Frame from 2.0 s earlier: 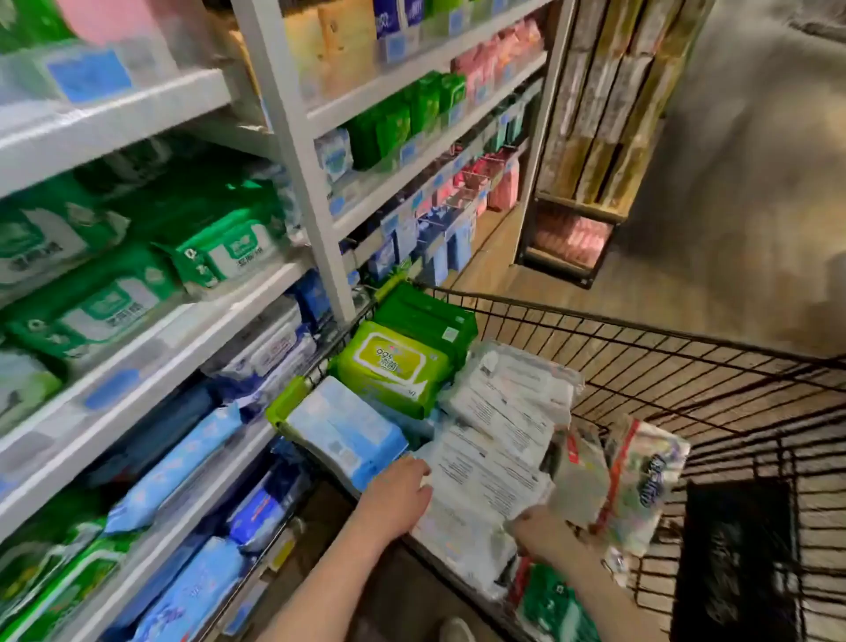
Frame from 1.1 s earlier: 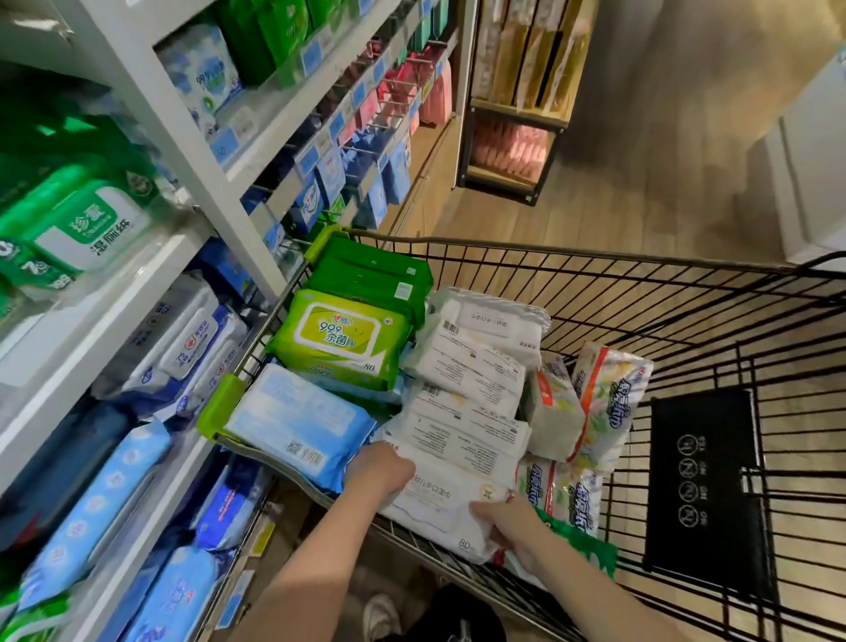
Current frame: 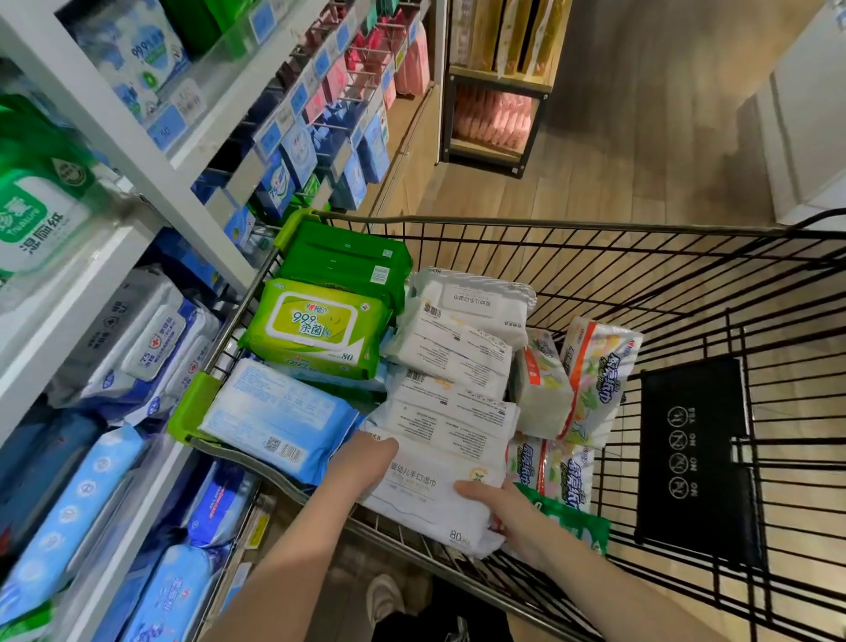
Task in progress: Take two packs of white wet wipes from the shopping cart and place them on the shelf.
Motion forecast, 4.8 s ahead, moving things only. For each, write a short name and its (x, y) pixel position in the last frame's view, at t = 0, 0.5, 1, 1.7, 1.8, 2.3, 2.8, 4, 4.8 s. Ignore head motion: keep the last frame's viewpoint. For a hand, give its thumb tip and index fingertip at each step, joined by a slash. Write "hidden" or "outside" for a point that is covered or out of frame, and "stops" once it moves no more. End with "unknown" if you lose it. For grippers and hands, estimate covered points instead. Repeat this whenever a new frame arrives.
white wet wipes pack: (430, 492) (503, 484) (579, 472) (588, 482) (589, 483) (596, 489) (626, 478) hidden hidden
white wet wipes pack: (452, 421) (452, 421) (450, 424) (457, 440) (459, 444) (464, 457) (461, 426) hidden hidden
left hand: (389, 446)/(385, 454) (398, 407)/(389, 416) (450, 405)/(412, 406) (459, 446)/(424, 399) (460, 451)/(430, 421) (475, 461)/(435, 420) (454, 443)/(417, 390) unknown
right hand: (449, 492)/(452, 468) (537, 481)/(550, 462) (616, 469)/(626, 460) (619, 482)/(633, 467) (618, 483)/(635, 468) (616, 486)/(650, 479) (663, 480)/(683, 464) unknown

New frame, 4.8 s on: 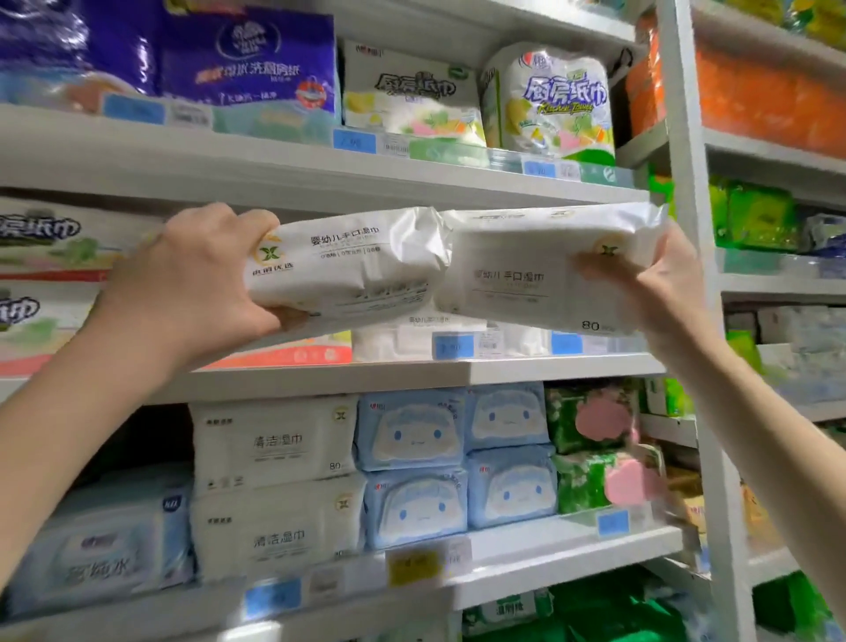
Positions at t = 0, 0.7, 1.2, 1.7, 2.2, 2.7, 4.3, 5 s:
white wet wipes pack: (545, 271) (456, 292) (452, 303) (445, 305) (435, 306) (437, 311) (433, 309) (437, 320)
white wet wipes pack: (341, 271) (307, 299) (311, 301) (310, 303) (303, 299) (306, 296) stops
left hand: (286, 319)/(277, 234) (249, 347)/(260, 268) (265, 348)/(273, 270) (279, 344)/(259, 268) (265, 343)/(256, 268) (275, 337)/(263, 264) (269, 335)/(262, 265) (276, 335)/(268, 263)
right hand: (580, 263)/(600, 220) (488, 277)/(471, 262) (476, 283)/(483, 237) (437, 333)/(437, 257) (436, 303)/(437, 261) (433, 305)/(439, 271) (440, 313)/(438, 269) (439, 285)/(452, 289)

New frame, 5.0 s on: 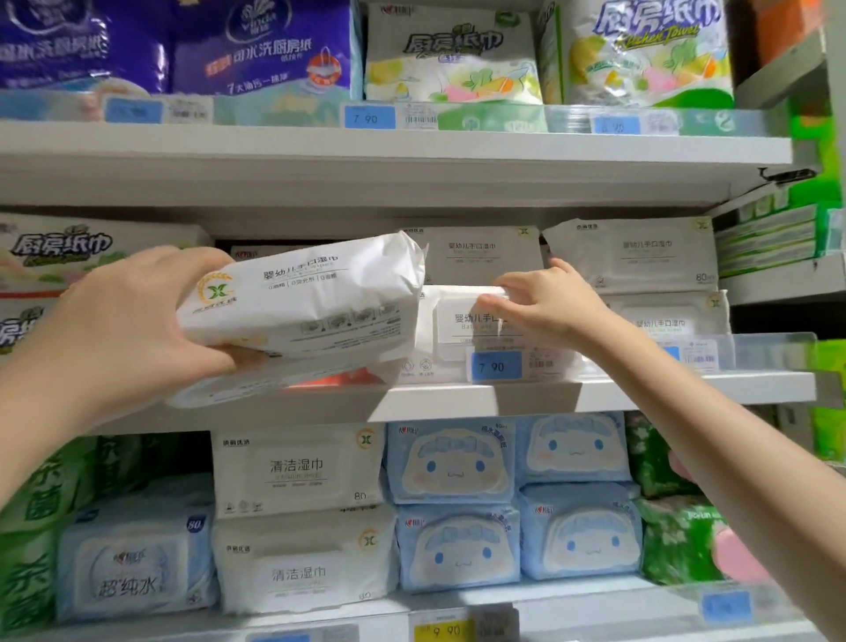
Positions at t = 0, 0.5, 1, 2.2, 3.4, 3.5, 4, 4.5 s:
white wet wipes pack: (301, 312) (324, 272) (396, 212) (461, 242) (472, 242) (474, 242) (491, 251) (491, 251)
left hand: (257, 364)/(251, 276) (255, 294)/(271, 207) (342, 243)/(353, 147) (437, 231)/(406, 255) (437, 279)/(389, 240) (438, 282)/(392, 242) (575, 443)/(576, 432) outside
right hand: (478, 288)/(500, 291) (471, 285)/(472, 254) (451, 263)/(470, 183) (524, 242)/(541, 254) (528, 275)/(541, 280) (532, 284)/(541, 282) (635, 433)/(620, 426) unknown

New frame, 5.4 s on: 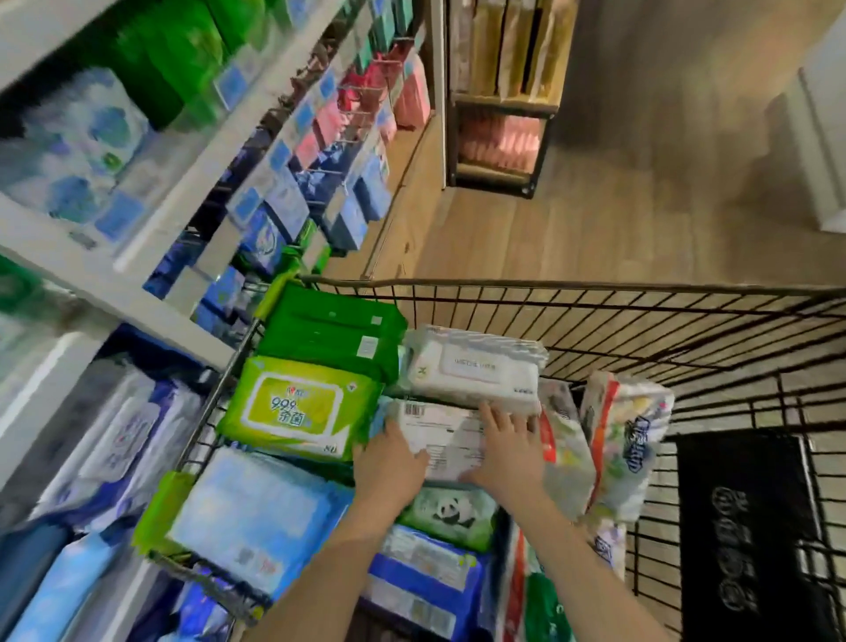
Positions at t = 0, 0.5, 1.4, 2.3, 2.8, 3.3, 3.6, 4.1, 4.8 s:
white wet wipes pack: (443, 439) (456, 449) (464, 469) (408, 464) hidden hidden hidden hidden hidden
white wet wipes pack: (473, 368) (473, 368) (470, 367) (533, 338) hidden hidden hidden hidden hidden
left hand: (422, 444)/(391, 407) (428, 442)/(409, 388) (443, 489)/(443, 442) (349, 544)/(339, 453) unknown
right hand: (458, 466)/(485, 394) (479, 474)/(486, 427) (495, 357)/(520, 373) (574, 357)/(607, 320) unknown

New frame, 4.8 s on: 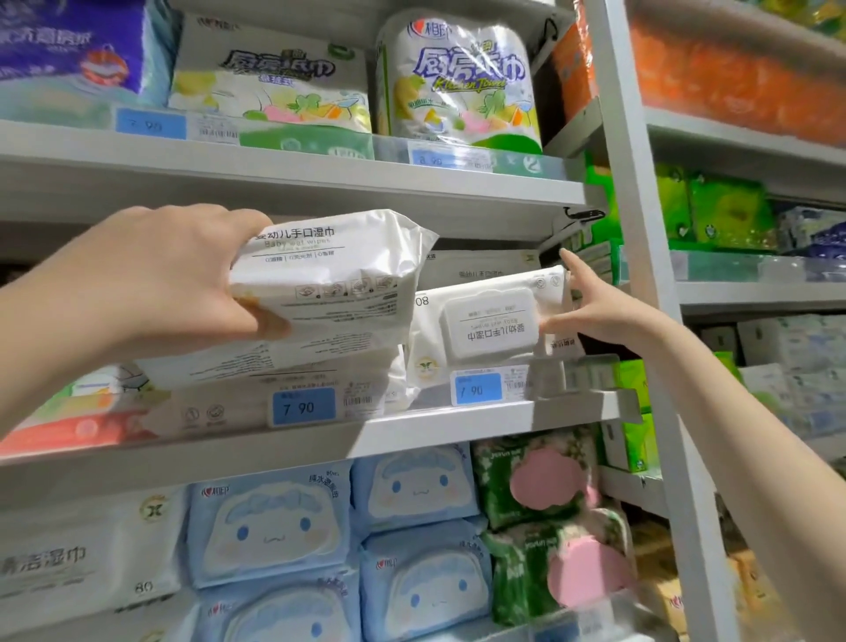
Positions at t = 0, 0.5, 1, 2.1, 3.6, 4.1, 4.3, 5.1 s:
white wet wipes pack: (311, 291) (317, 296) (327, 296) (331, 299) (331, 297) (422, 256) (478, 234) (493, 263)
white wet wipes pack: (489, 326) (485, 328) (490, 334) (494, 338) (493, 355) stops
left hand: (300, 329)/(278, 249) (295, 329)/(280, 243) (314, 336)/(298, 246) (310, 337)/(299, 241) (314, 337)/(302, 241) (412, 292)/(395, 221) (470, 261)/(442, 208) (446, 255)/(381, 217)
right hand: (535, 324)/(550, 255) (510, 343)/(542, 268) (509, 352)/(547, 284) (528, 355)/(530, 288) (441, 329)/(445, 303) (503, 302)/(485, 248) (521, 259)/(526, 215) (552, 249)/(555, 264)

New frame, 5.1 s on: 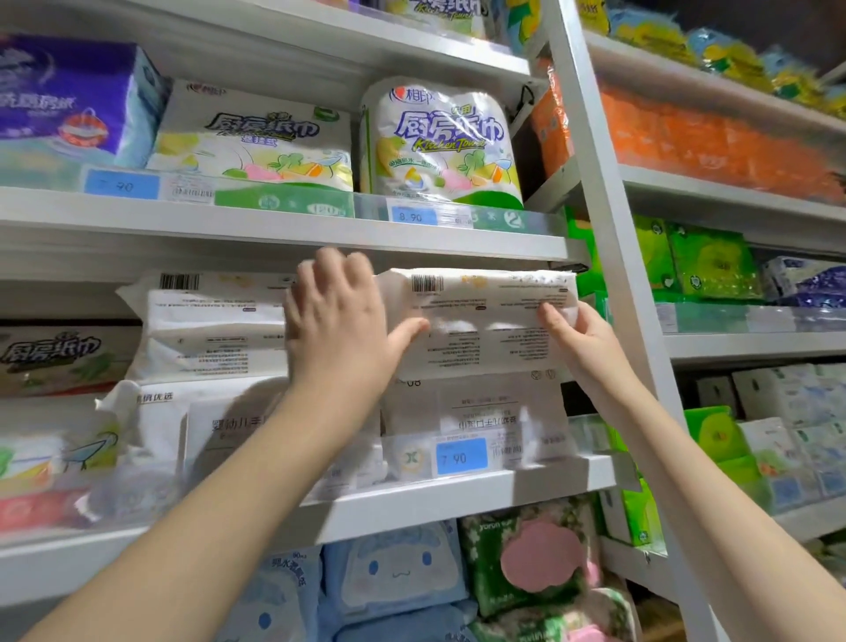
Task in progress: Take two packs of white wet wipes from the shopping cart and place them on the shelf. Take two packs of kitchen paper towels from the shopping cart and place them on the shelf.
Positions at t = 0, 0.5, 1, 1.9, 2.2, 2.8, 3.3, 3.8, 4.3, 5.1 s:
left hand: (424, 314)/(356, 274) (432, 315)/(404, 317) (431, 323)/(398, 283) (424, 359)/(411, 300) (423, 378)/(409, 314) (476, 485)/(476, 443) outside unknown
right hand: (535, 304)/(539, 319) (517, 319)/(537, 305) (504, 333)/(531, 311) (513, 356)/(533, 328) (506, 373)/(516, 345) (555, 469)/(538, 465) outside unknown

